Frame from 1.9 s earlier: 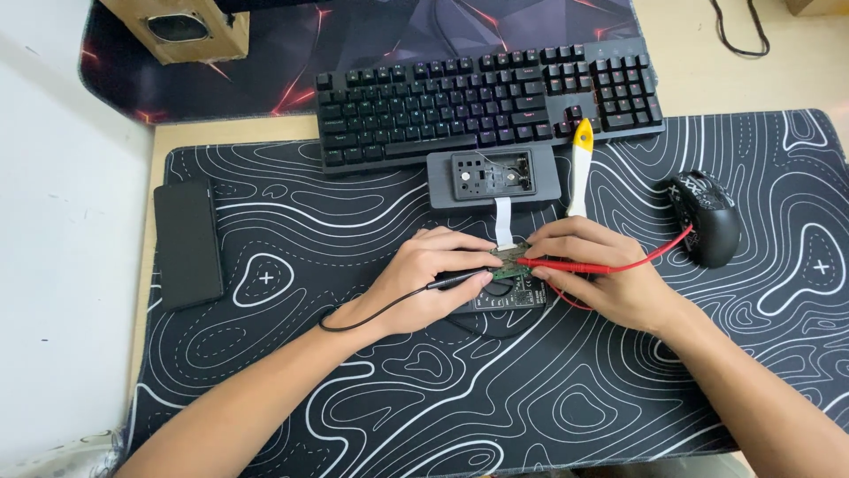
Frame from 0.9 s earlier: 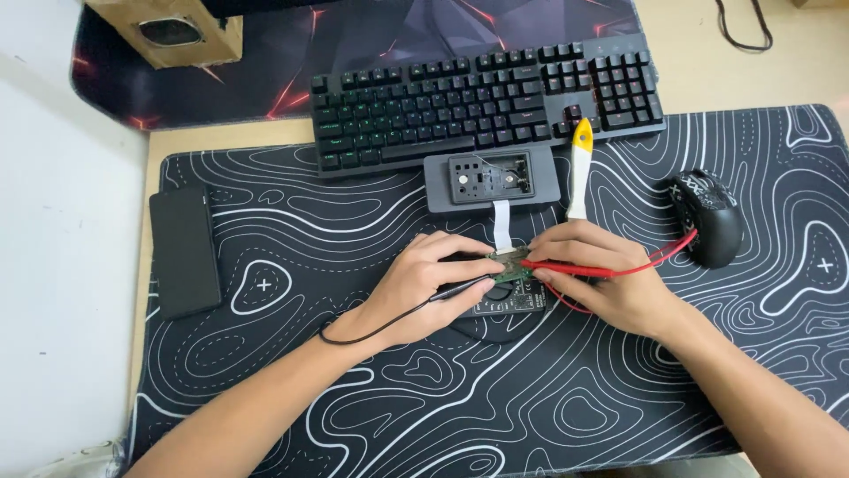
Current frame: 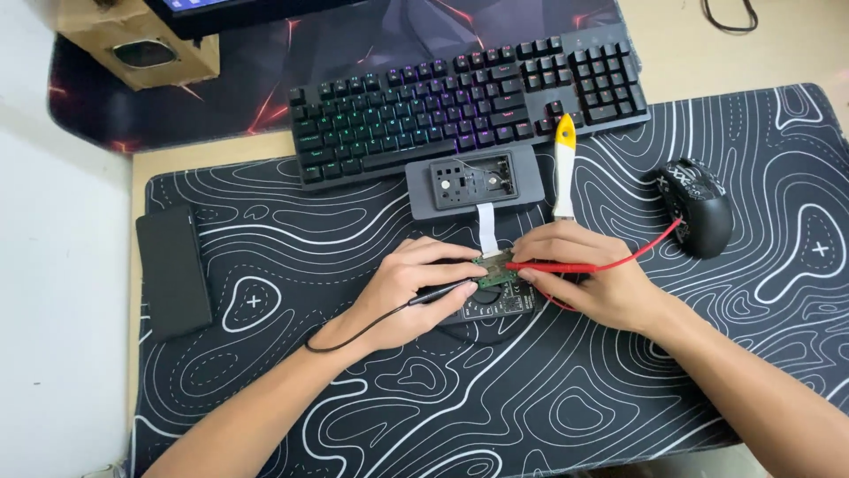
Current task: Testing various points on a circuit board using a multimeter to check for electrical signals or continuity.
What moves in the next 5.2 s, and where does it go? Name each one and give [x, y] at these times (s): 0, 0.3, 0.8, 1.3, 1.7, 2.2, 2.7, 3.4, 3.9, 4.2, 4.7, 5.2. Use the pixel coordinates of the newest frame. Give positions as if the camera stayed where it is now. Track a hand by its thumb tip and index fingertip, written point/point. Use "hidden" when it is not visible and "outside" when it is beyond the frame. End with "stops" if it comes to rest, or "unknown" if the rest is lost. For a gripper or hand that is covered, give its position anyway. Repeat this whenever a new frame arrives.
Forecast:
right hand: [521, 271]/[511, 260] [520, 269]/[510, 258] [523, 263]/[515, 256] [522, 269]/[516, 260] [524, 280]/[515, 271] [525, 271]/[518, 262] [523, 268]/[516, 259] [515, 272]/[506, 262] [524, 259]/[517, 251] [524, 277]/[520, 268] stops

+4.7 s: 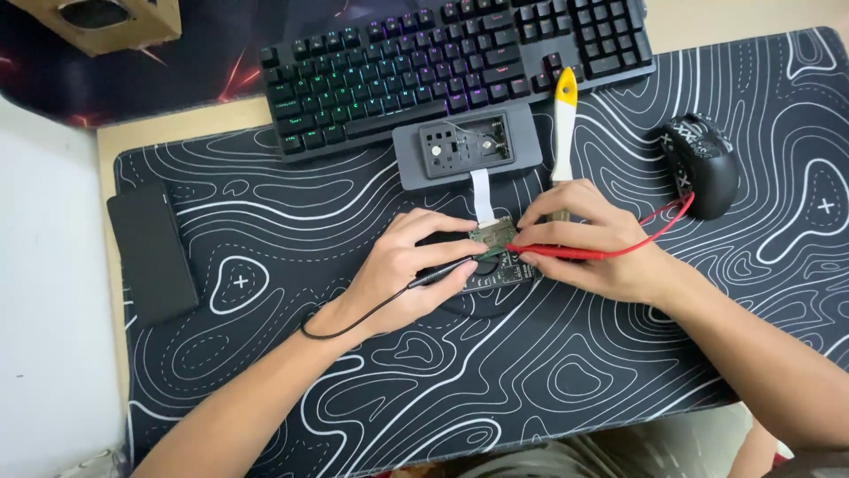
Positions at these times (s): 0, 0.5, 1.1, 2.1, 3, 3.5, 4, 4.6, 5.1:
red multimeter probe: [557, 251] [558, 248] [553, 243] [552, 243] [554, 242] [555, 243] [553, 243] [555, 241] [553, 231]
black multimeter probe: [439, 274] [436, 273] [437, 274] [433, 269] [429, 263] [430, 262] [436, 261] [454, 245] [447, 250]
left hand: [471, 265]/[483, 254] [470, 265]/[483, 256] [469, 265]/[482, 254] [468, 261]/[477, 253] [464, 257]/[475, 245] [462, 254]/[479, 241] [466, 253]/[480, 240] [484, 247]/[495, 233] [483, 242]/[498, 229]
right hand: [523, 252]/[519, 247] [520, 251]/[514, 243] [521, 243]/[515, 234] [521, 246]/[515, 237] [520, 246]/[514, 235] [517, 247]/[512, 236] [520, 242]/[513, 235] [518, 248]/[514, 238] [521, 239]/[517, 228]

